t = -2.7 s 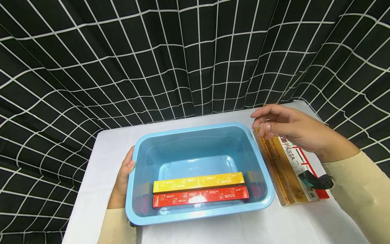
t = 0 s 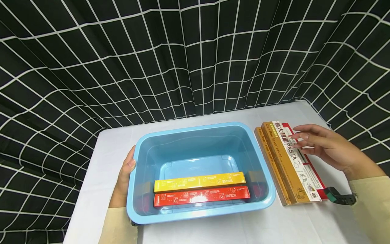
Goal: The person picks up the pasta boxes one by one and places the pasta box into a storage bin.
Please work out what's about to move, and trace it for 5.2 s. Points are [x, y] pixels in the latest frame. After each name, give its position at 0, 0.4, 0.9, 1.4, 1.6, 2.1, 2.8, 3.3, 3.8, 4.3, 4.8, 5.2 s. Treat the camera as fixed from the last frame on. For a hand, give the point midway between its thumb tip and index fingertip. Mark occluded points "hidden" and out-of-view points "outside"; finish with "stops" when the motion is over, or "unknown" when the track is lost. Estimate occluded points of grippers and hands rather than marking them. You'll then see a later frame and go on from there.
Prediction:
right hand: [301, 134] [306, 136] [311, 140] [309, 144] [308, 145] [308, 147] [307, 151] [306, 151] [306, 153] [306, 157] [308, 157] [311, 156]

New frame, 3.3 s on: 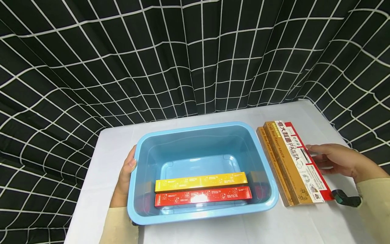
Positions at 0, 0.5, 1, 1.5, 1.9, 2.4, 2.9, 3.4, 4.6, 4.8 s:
red pasta box: [308, 159] [309, 159] [309, 159] [309, 159] [311, 159] [312, 158] [312, 158] [315, 155] [317, 152] [318, 151]
right hand: [309, 152] [310, 153] [309, 157] [311, 157] [315, 156] [316, 156] [319, 155] [324, 152] [330, 145] [330, 144]

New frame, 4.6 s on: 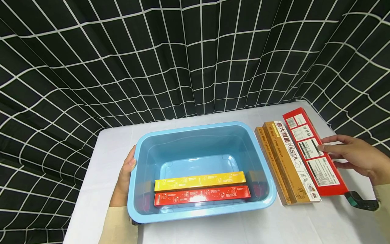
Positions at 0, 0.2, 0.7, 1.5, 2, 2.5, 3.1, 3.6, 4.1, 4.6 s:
red pasta box: [314, 152] [314, 150] [315, 147] [315, 143] [313, 140] [310, 137] [304, 134] [295, 130] [289, 126] [284, 123]
right hand: [326, 145] [326, 144] [328, 142] [328, 137] [325, 134] [323, 133] [317, 129] [309, 127] [303, 123] [300, 120]

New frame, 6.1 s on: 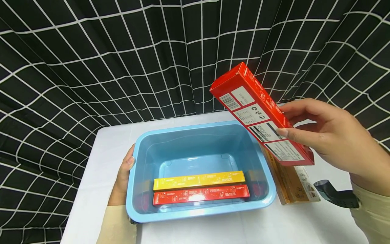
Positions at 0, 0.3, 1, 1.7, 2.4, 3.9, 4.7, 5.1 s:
red pasta box: [263, 119] [257, 118] [233, 118] [209, 123] [192, 134] [191, 154] [193, 163] [194, 164]
right hand: [284, 119] [277, 120] [252, 120] [226, 124] [206, 132] [196, 152] [197, 161] [198, 163]

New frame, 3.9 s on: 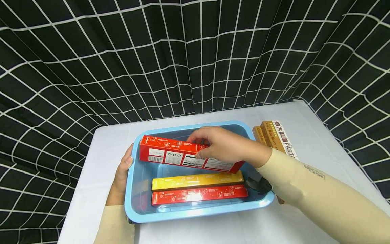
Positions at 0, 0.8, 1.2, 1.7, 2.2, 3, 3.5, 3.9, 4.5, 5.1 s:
red pasta box: [190, 154] [192, 162] [193, 164] [194, 167] stops
right hand: [195, 152] [196, 161] [197, 162] [198, 164] [198, 165] [195, 160] [194, 157] [193, 152] [194, 143] [196, 137]

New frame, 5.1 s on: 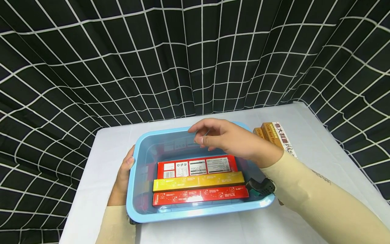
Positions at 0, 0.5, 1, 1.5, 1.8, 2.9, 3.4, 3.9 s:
right hand: [197, 138] [204, 129] [219, 124] [232, 121] [240, 121] [258, 122] [266, 125] [270, 129]

